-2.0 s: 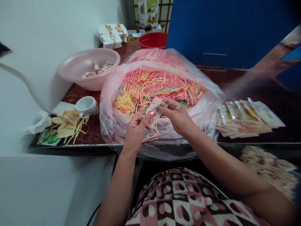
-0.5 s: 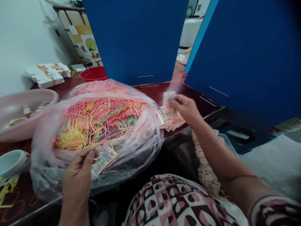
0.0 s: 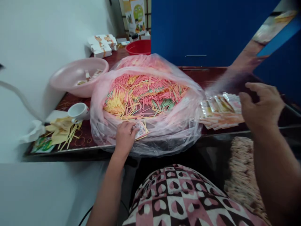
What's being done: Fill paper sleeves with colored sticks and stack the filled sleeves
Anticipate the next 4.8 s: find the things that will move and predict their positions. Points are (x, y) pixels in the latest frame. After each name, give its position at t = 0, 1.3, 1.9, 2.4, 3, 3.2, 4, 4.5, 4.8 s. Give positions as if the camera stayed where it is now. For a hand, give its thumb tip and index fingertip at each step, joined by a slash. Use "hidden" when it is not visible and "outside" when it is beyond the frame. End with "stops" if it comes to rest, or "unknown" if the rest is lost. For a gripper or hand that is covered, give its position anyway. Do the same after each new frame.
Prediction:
printed paper sleeve: (140, 130) (134, 126) (128, 126) (135, 130) (135, 130) (135, 130) (129, 128) (129, 126) (131, 123)
left hand: (137, 127)/(137, 126) (133, 124)/(130, 118) (127, 121)/(129, 122) (130, 124)/(131, 126) (130, 125)/(131, 127) (130, 124)/(131, 126) (125, 122)/(125, 123) (125, 119)/(123, 120) (129, 118)/(126, 120)
right hand: (240, 94)/(239, 85) (134, 120)/(138, 123) (125, 117)/(140, 123) (128, 104)/(127, 106) (124, 98)/(121, 99) (123, 96)/(122, 99) (134, 104)/(137, 107) (139, 94)/(141, 98) (137, 92)/(138, 95)

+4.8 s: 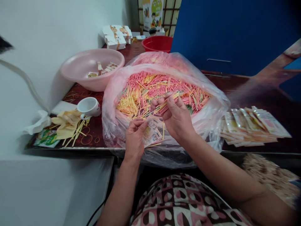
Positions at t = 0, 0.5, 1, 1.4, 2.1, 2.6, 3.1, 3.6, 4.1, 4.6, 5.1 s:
printed paper sleeve: (150, 129) (152, 129) (152, 128) (154, 125) (164, 120) (282, 106) (269, 113) (260, 119) stops
printed paper sleeve: hidden hidden hidden hidden hidden (159, 135) (159, 135) (156, 133) (152, 133) (145, 132) (152, 134)
bunch of colored sticks: (166, 104) (164, 109) (156, 116) hidden hidden hidden hidden hidden hidden hidden hidden
left hand: (148, 122)/(143, 124) (150, 123)/(146, 125) (151, 121)/(146, 124) (152, 120)/(146, 120) (172, 124)/(157, 114) (154, 132)/(150, 130) (150, 130)/(150, 131) (150, 128)/(149, 130) (147, 129)/(145, 127) (135, 124)/(137, 127) (149, 128)/(149, 135)
right hand: (168, 95)/(165, 99) (166, 102)/(163, 105) (155, 113)/(149, 109) (157, 118)/(155, 111) (167, 121)/(170, 128) (284, 101)/(275, 103) (270, 105)/(263, 98) (159, 126)/(164, 133) (154, 126)/(161, 133) (153, 128)/(158, 132) (153, 125)/(164, 133)

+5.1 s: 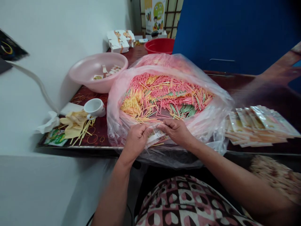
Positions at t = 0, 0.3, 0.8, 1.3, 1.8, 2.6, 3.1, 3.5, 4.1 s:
printed paper sleeve: (155, 133) (153, 133) (155, 134) (156, 133) (157, 134) (156, 134) (151, 133) (148, 128) (154, 128)
bunch of colored sticks: hidden hidden hidden hidden hidden hidden (156, 107) (158, 113) (168, 104)
left hand: (152, 127)/(152, 134) (153, 127)/(155, 127) (150, 128)/(152, 129) (150, 128)/(152, 130) (151, 128)/(151, 132) (150, 128)/(151, 132) (145, 125)/(146, 126) (146, 120)/(141, 121) (152, 120)/(149, 122)
right hand: (156, 124)/(167, 132) (152, 123)/(164, 132) (151, 109)/(148, 109) (149, 109)/(148, 110) (146, 119)/(147, 117) (151, 111)/(153, 115) (156, 110)/(154, 112) (156, 116)/(154, 118) (170, 97)/(158, 95)

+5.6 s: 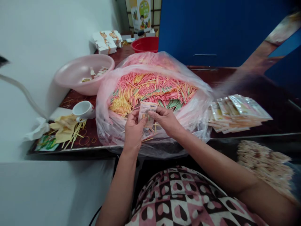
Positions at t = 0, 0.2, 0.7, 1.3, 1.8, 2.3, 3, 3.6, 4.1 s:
printed paper sleeve: (147, 114) (151, 113) (268, 89) (249, 99) (237, 105) stops
printed paper sleeve: hidden hidden (148, 130) (148, 130) (146, 123) (144, 126) (146, 132) stops
left hand: (150, 116)/(142, 112) (156, 119)/(147, 112) (145, 125)/(144, 125) (143, 124)/(143, 126) (147, 122)/(145, 118) (139, 121)/(140, 118) (137, 126)/(139, 127) stops
right hand: (147, 112)/(147, 115) (152, 115)/(152, 117) (266, 84)/(258, 89) (249, 89)/(243, 85) (148, 121)/(152, 125) unknown

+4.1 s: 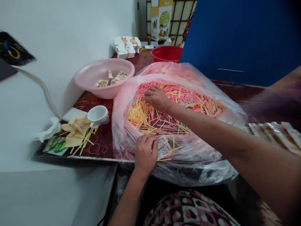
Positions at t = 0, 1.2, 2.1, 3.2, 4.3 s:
printed paper sleeve: (163, 147) (160, 143) (161, 141) outside (283, 136)
bunch of yellow sticks: (145, 100) (178, 123) (160, 142) hidden hidden
left hand: (156, 140)/(157, 141) (156, 136)/(153, 133) (159, 132)/(156, 133) (172, 142)/(163, 133) (170, 143)/(169, 141)
right hand: (145, 99)/(144, 102) (179, 120)/(177, 121) (168, 133)/(162, 125) outside/(300, 138) (191, 142)/(186, 142)

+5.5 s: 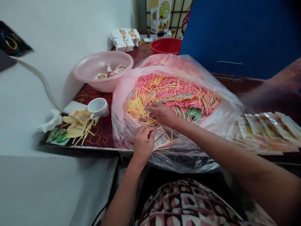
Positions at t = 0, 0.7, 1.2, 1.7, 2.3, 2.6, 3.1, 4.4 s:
printed paper sleeve: (160, 137) (160, 138) (160, 136) (165, 134) (164, 136) (164, 137) (158, 130) (163, 124)
bunch of yellow sticks: hidden (141, 108) (145, 100) (167, 108) (168, 112) (169, 112) (183, 104) (161, 127)
left hand: (153, 131)/(155, 133) (153, 130)/(155, 133) (152, 130)/(154, 132) (165, 127)/(164, 129) (170, 127)/(167, 131) (170, 128)/(168, 130) (157, 121)/(153, 121) (161, 120)/(157, 122)
right hand: (152, 113)/(144, 111) (142, 110)/(141, 112) (144, 102)/(146, 105) (161, 110)/(167, 116) (162, 116)/(166, 121) (166, 109)/(160, 116) (178, 101)/(173, 107) (173, 116)/(166, 111)

